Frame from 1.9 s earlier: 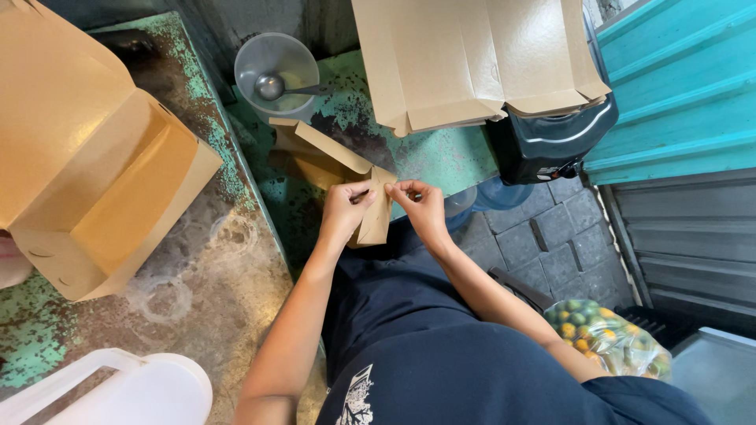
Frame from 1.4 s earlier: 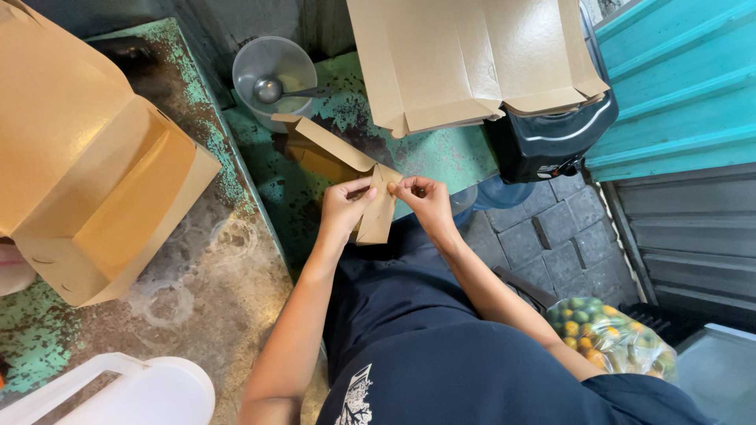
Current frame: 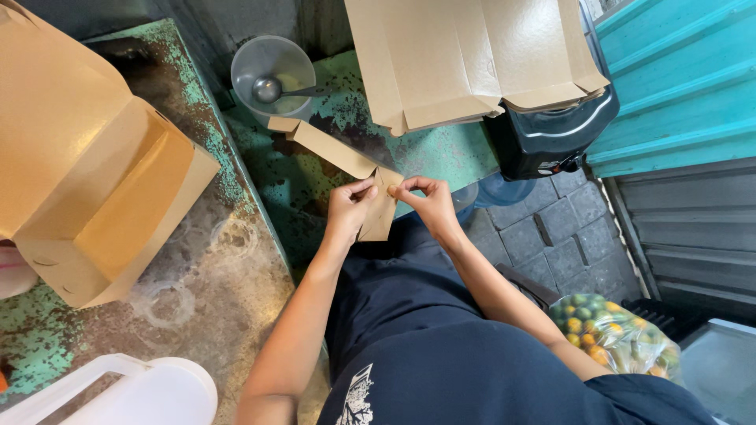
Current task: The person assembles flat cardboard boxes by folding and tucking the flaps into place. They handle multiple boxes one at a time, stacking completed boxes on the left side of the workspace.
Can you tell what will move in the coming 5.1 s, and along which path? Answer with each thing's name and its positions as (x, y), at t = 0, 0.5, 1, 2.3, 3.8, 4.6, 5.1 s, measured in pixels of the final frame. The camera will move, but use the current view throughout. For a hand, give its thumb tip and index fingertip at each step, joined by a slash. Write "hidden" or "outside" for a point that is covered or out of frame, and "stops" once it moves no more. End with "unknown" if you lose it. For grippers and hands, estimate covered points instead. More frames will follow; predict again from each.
brown cardboard clamshell box: (352, 179) (353, 182) (352, 204) (408, 162) (371, 184) (370, 234) (361, 218)
left hand: (377, 187)/(376, 177) (380, 189)/(380, 178) (366, 202)/(367, 193) (382, 178)/(346, 135) (401, 198)/(388, 187) (397, 206)/(389, 205) (350, 165)/(355, 164)
right hand: (394, 190)/(397, 193) (393, 190)/(397, 194) (406, 170)/(396, 179) (461, 164)/(452, 142) (418, 191)/(418, 193) (397, 179)/(391, 166) (364, 195)/(369, 169)

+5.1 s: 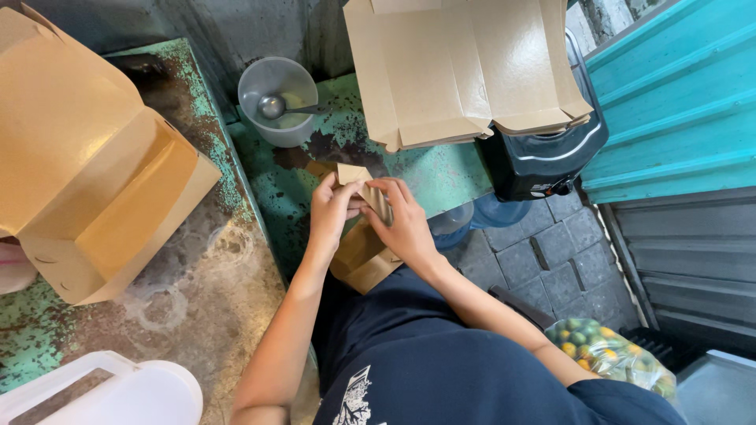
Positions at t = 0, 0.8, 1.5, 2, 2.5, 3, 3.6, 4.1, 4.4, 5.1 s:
brown cardboard clamshell box: (361, 234) (369, 233) (374, 225) (355, 219) (370, 221) (371, 218) (368, 215) (373, 209) (382, 207) (350, 176)
left hand: (354, 180)/(358, 180) (366, 192)/(365, 193) (388, 195)/(383, 199) (394, 195)/(389, 203) (394, 194)/(391, 194) (383, 186)/(383, 193) (388, 188)/(390, 191) (380, 185)/(391, 182) (337, 180)/(339, 177) (379, 180)/(385, 179)
right hand: (366, 209)/(372, 183) (389, 193)/(393, 184) (401, 188)/(400, 183) (404, 189)/(401, 185) (403, 188)/(400, 179) (402, 189)/(400, 180) (403, 190)/(402, 180) (407, 188)/(417, 185) (433, 188)/(441, 191) (389, 221)/(399, 174)

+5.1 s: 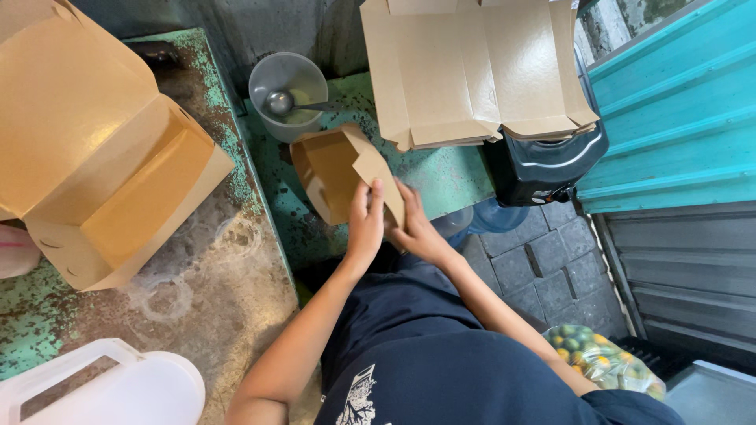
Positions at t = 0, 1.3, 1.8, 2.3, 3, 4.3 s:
brown cardboard clamshell box: (348, 177) (384, 205) (388, 197) (383, 202) (388, 207) (394, 193)
left hand: (377, 183)/(383, 183) (370, 199)/(354, 211) (380, 223)/(358, 221) (386, 232)/(371, 231) (395, 226)/(378, 228) (389, 231)/(389, 227)
right hand: (385, 224)/(396, 179) (396, 222)/(395, 214) (396, 242)/(397, 233) (394, 249)/(399, 241) (395, 243)/(403, 239) (408, 239)/(407, 232)

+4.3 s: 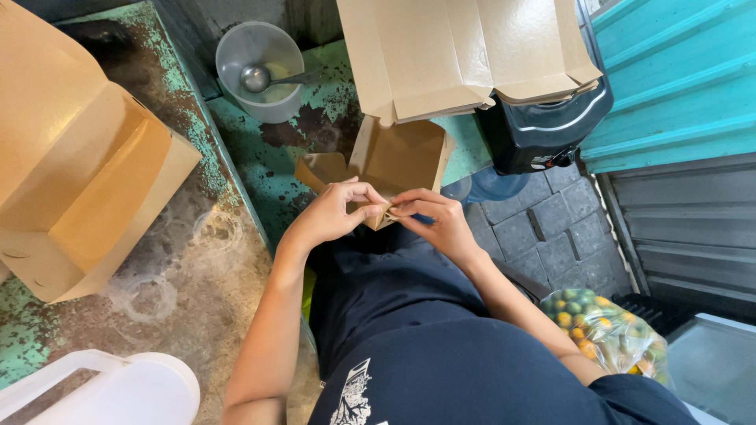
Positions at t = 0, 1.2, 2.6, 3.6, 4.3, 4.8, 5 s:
brown cardboard clamshell box: (384, 171) (386, 183) (280, 46) (76, 100) (117, 102) (132, 102) (137, 105)
brown cardboard clamshell box: (68, 151) (68, 151) (25, 116) outside outside outside outside
left hand: (381, 211)/(381, 206) (382, 211)/(385, 206) outside (41, 154)/(29, 161) (26, 153)/(52, 144) (75, 138)/(77, 142) (76, 140)/(68, 137)
right hand: (400, 218)/(399, 211) (399, 212)/(400, 208) (414, 151)/(430, 138) (220, 188)/(183, 205) (107, 9)/(123, 3) (109, 9)/outside (118, 19)/outside

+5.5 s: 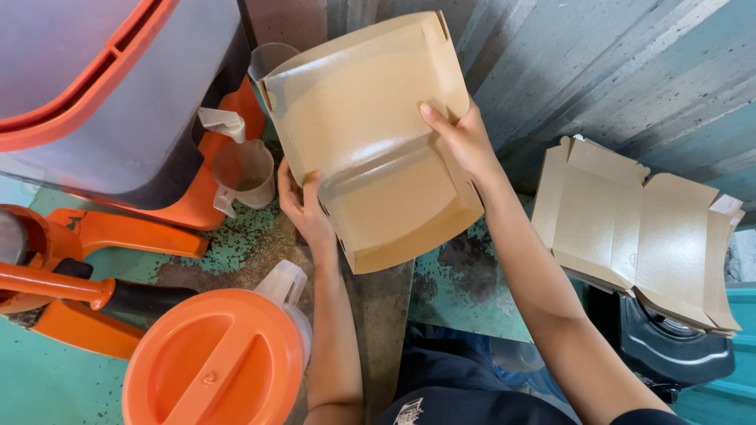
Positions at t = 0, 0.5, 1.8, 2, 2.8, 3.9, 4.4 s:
brown cardboard clamshell box: (376, 151) (366, 144) (347, 148) (343, 142) (347, 143) (355, 149) (336, 135)
left hand: (311, 170)/(290, 148) (290, 182)/(293, 162) (298, 179)/(287, 168) (300, 184)/(288, 172) (292, 190)/(287, 173) (301, 186)/(296, 170) (324, 188)/(292, 172)
right hand: (424, 108)/(430, 90) (405, 118)/(412, 97) (385, 112)/(391, 92) (382, 103)/(389, 83) (427, 165)/(429, 160) (423, 182)/(421, 147) (452, 208)/(459, 171)

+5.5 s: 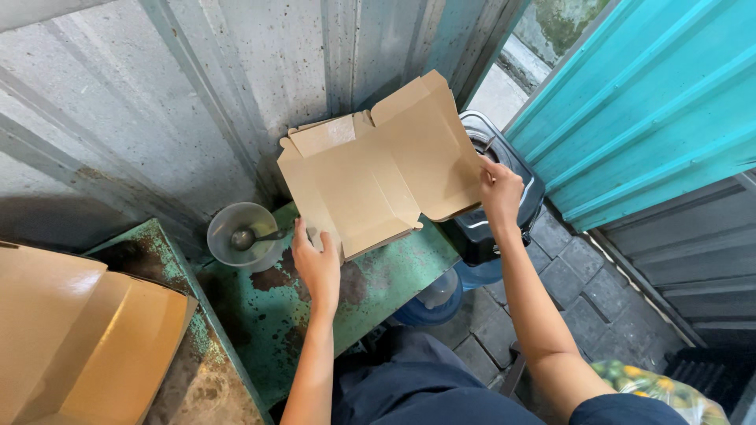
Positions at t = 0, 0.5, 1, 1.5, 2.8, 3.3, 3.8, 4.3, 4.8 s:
flat brown cardboard box blank: (384, 165) (384, 165) (388, 158) (377, 203) (334, 315) (348, 314) (348, 312) (326, 310) (332, 313)
left hand: (323, 233)/(303, 219) (316, 217)/(309, 208) (311, 199)/(325, 194) (275, 238)/(280, 224) (298, 270)/(269, 269) (317, 273)/(318, 271) (324, 277)/(324, 269) (321, 275)/(327, 273) (332, 280)/(336, 278)
right hand: (484, 170)/(481, 154) (483, 170)/(479, 157) (494, 159)/(488, 144) (507, 217)/(503, 205) (343, 293)/(328, 255) (333, 317)/(327, 278) (326, 249)/(322, 255) (329, 258)/(339, 262) (330, 257)/(338, 256)

